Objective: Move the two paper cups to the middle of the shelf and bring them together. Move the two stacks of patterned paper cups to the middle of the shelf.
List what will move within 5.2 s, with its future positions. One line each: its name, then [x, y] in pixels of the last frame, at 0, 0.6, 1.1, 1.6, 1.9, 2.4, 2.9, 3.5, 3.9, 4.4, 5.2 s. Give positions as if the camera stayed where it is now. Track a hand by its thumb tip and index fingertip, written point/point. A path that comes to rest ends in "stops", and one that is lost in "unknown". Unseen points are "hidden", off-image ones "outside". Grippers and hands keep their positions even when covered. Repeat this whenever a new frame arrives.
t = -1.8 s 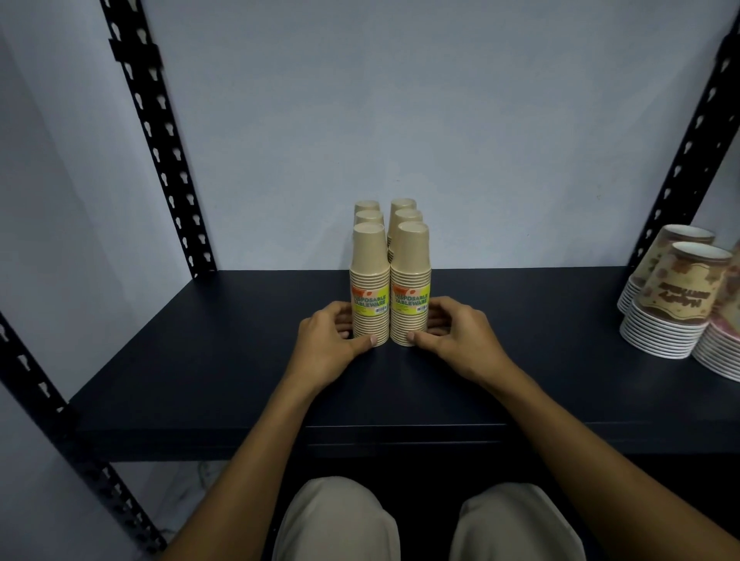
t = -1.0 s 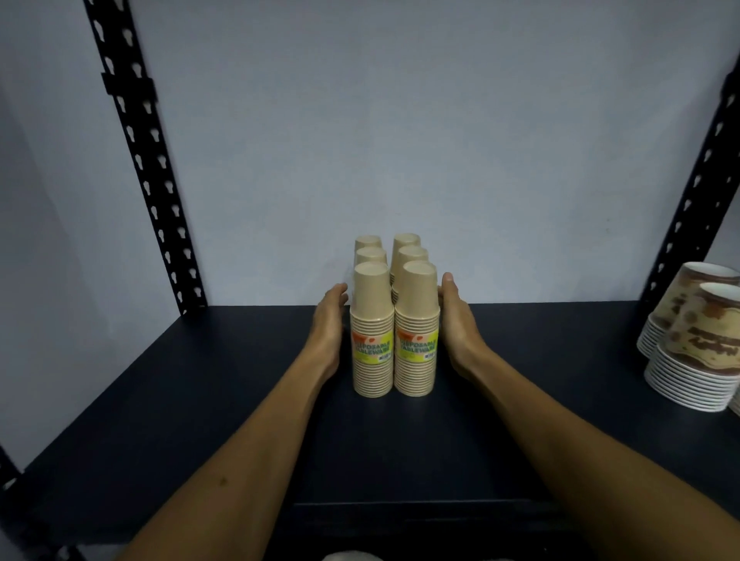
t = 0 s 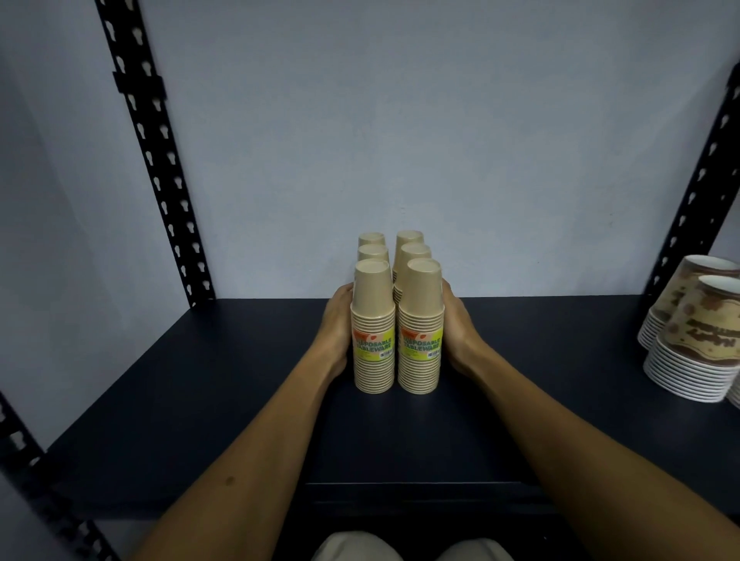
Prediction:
left hand: [371, 283]/[383, 297] [361, 273]/[381, 274] [359, 282]/[404, 292] [355, 295]/[400, 306] [343, 294]/[398, 302] [342, 353]/[349, 337] [344, 356]/[345, 344] [365, 399]/[353, 363] [365, 398]/[354, 364] [368, 397]/[351, 355] [588, 458]/[576, 435]
right hand: [429, 271]/[404, 281] [432, 274]/[406, 273] [434, 278]/[394, 285] [431, 288]/[392, 297] [442, 287]/[399, 292] [440, 334]/[412, 323] [444, 361]/[445, 330] [424, 399]/[429, 365] [416, 403]/[427, 361] [417, 403]/[427, 359] [667, 478]/[655, 445]

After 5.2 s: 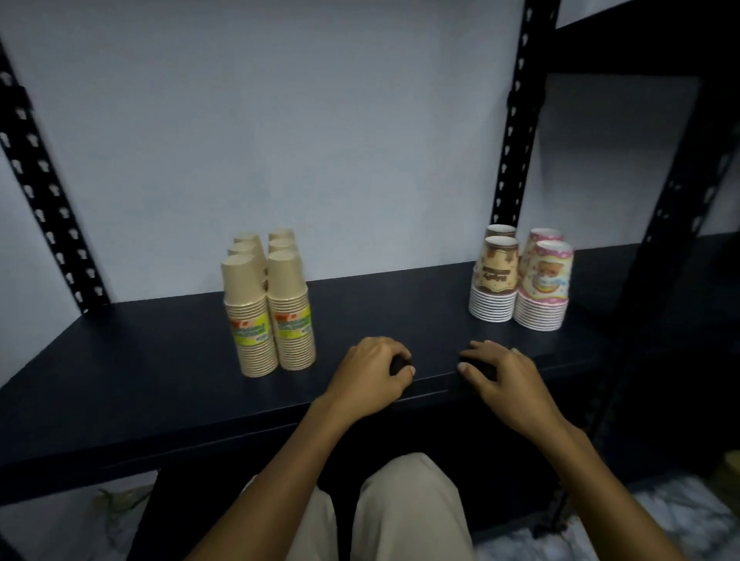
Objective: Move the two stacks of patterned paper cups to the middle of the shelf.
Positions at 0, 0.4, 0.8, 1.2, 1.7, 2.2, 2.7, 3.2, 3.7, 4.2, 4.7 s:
brown patterned paper cup stack: [496, 279] [496, 279] [496, 278] [460, 279] [359, 280] [340, 282] stops
pink patterned paper cup stack: [546, 285] [546, 285] [544, 285] [507, 284] [402, 279] [385, 278] [383, 278] [382, 277] [382, 277] [386, 269] [386, 269]
left hand: [413, 364]/[411, 353] [485, 329]/[465, 299] [503, 305]/[473, 271] [469, 307]/[446, 276] [372, 304]/[346, 286] [353, 306]/[318, 286] [351, 309]/[321, 291] [347, 310]/[318, 289] [351, 312]/[307, 287] [394, 341]/[383, 331] [463, 340]/[450, 324]
right hand: [460, 367]/[459, 350] [546, 332]/[555, 321] [526, 307]/[553, 281] [497, 305]/[516, 278] [401, 304]/[411, 274] [383, 301]/[397, 273] [382, 303]/[399, 277] [384, 305]/[398, 278] [385, 308]/[399, 284] [415, 335]/[425, 340] [494, 336]/[500, 322]

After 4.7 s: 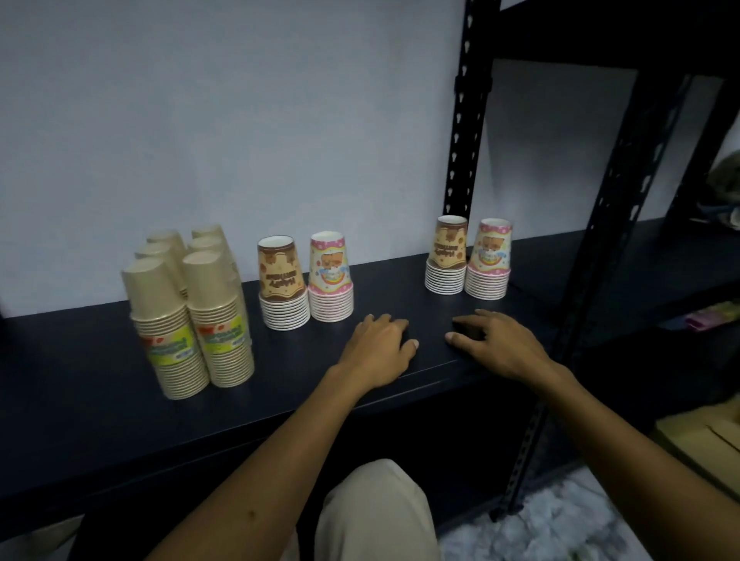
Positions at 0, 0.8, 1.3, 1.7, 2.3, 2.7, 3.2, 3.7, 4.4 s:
brown patterned paper cup stack: [447, 254] [447, 254] [444, 253] [431, 261] [390, 293] [324, 311] [291, 314] [284, 311] [283, 315]
pink patterned paper cup stack: [489, 258] [489, 258] [485, 256] [475, 261] [440, 288] [377, 300] [348, 301] [342, 300] [341, 302]
left hand: [415, 340]/[403, 322] [450, 286]/[414, 259] [444, 286]/[425, 267] [438, 297]/[422, 267] [402, 330]/[378, 300] [340, 346]/[309, 320] [305, 349]/[272, 328] [300, 350]/[264, 332] [299, 365]/[266, 330]
right hand: [447, 333]/[453, 317] [465, 295]/[504, 270] [467, 290]/[496, 264] [460, 300]/[486, 266] [427, 334]/[446, 289] [371, 348]/[383, 297] [343, 348]/[355, 296] stops

